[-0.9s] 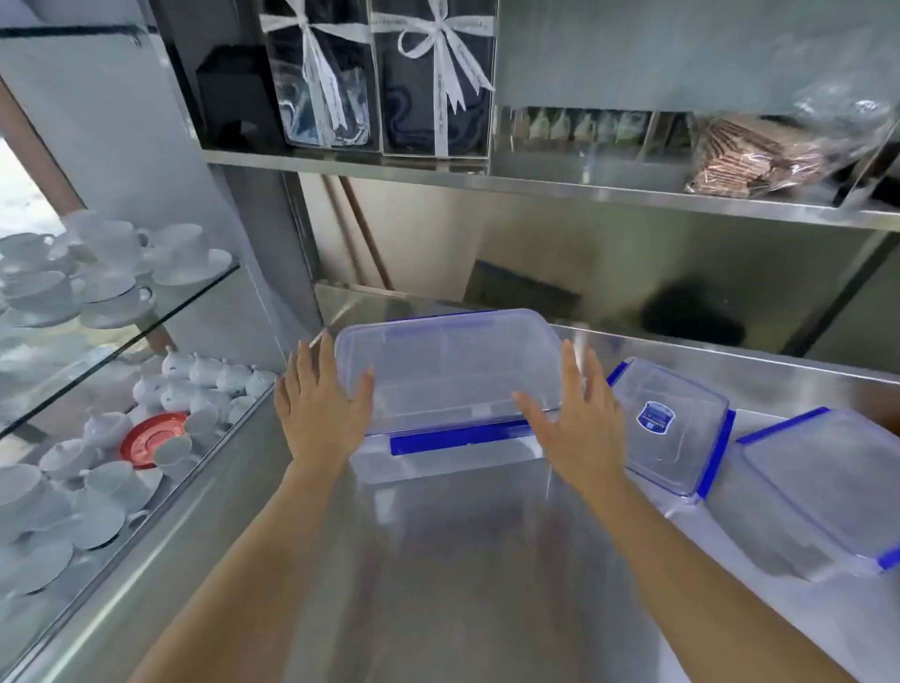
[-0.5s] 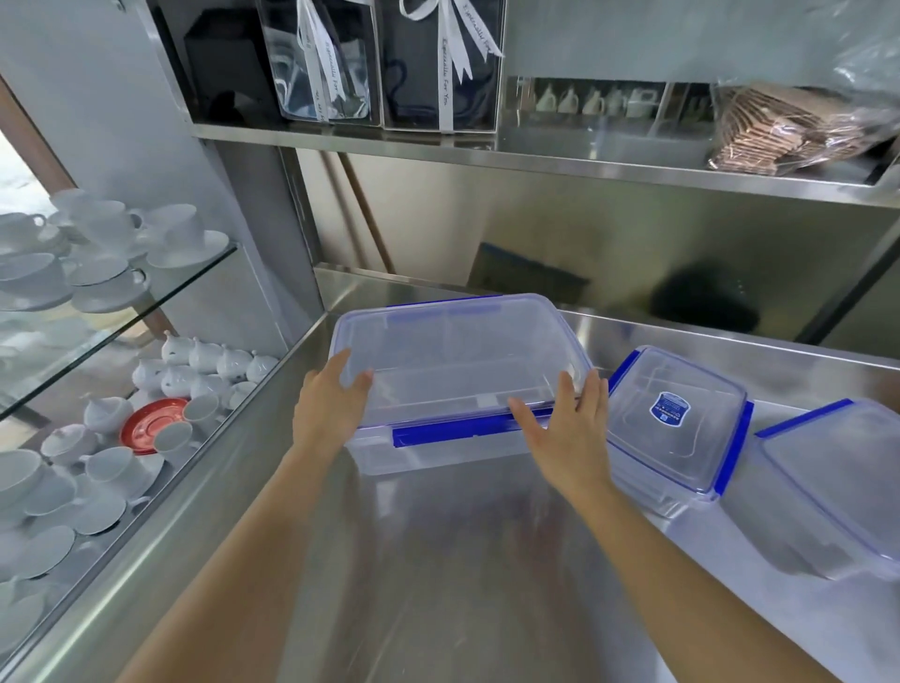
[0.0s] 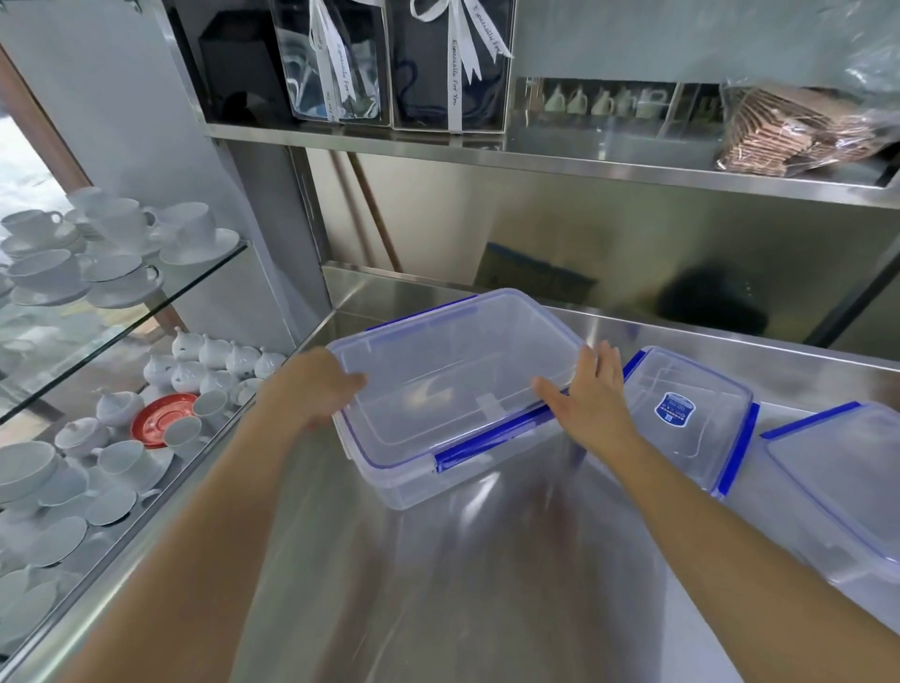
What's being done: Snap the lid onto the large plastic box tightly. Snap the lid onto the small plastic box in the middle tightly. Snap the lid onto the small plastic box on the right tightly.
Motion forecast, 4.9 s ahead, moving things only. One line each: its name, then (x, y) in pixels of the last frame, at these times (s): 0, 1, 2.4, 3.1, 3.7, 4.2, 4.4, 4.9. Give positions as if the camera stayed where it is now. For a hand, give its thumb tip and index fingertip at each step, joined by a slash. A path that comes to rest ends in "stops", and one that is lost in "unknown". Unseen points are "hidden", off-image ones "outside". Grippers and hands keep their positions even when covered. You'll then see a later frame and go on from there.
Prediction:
large clear plastic box with blue clips: (457, 391) (422, 392) (382, 381) stops
small clear box with blue label: (681, 420) (681, 420) (667, 421) (644, 407) (633, 406) stops
small plain clear box with blue clips: (844, 486) (844, 486) (844, 486) (844, 486) (844, 486) (844, 481) (828, 467) (826, 456)
left hand: (356, 370)/(337, 392) (372, 391)/(342, 366) (642, 417)/(603, 375) (631, 421)/(602, 399) (780, 417)/(758, 390) (822, 475)/(780, 444) (819, 476)/(791, 457) (856, 491)/(810, 452)
right hand: (538, 375)/(579, 346) (493, 370)/(504, 358) (688, 448)/(714, 452) (698, 430)/(701, 439) outside (896, 515)/outside outside outside

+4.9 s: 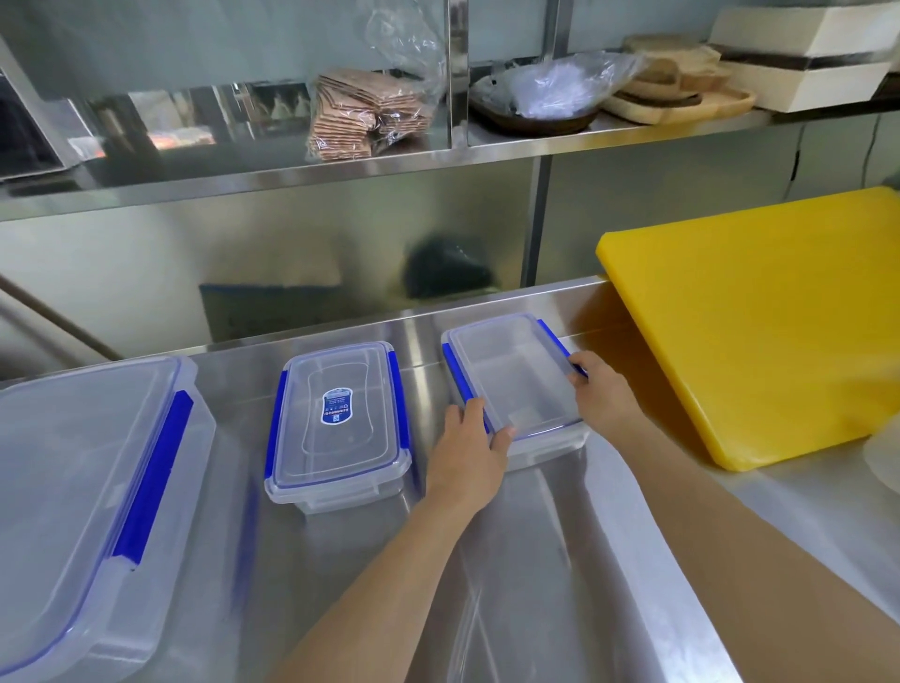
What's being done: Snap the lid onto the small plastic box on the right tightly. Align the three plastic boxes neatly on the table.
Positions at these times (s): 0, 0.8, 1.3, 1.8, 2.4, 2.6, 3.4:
large clear plastic box with blue clips: (82, 514) (82, 514) (82, 514) (82, 514) (82, 514) (82, 514) (141, 494)
small clear box with blue label: (337, 423) (337, 423) (337, 423) (352, 420) (366, 414) stops
small plain clear box with blue clips: (515, 386) (559, 376) (578, 372) stops
left hand: (509, 421)/(481, 398) (556, 407)/(516, 376) (472, 366)/(444, 342) (333, 437)/(285, 424) (332, 424)/(290, 404) (189, 380)/(189, 373) outside
right hand: (573, 371)/(567, 360) (611, 370)/(618, 355) (566, 341)/(582, 323) (356, 488)/(379, 402) (358, 458)/(383, 381) (283, 432)/(307, 404) (42, 562)/(116, 505)

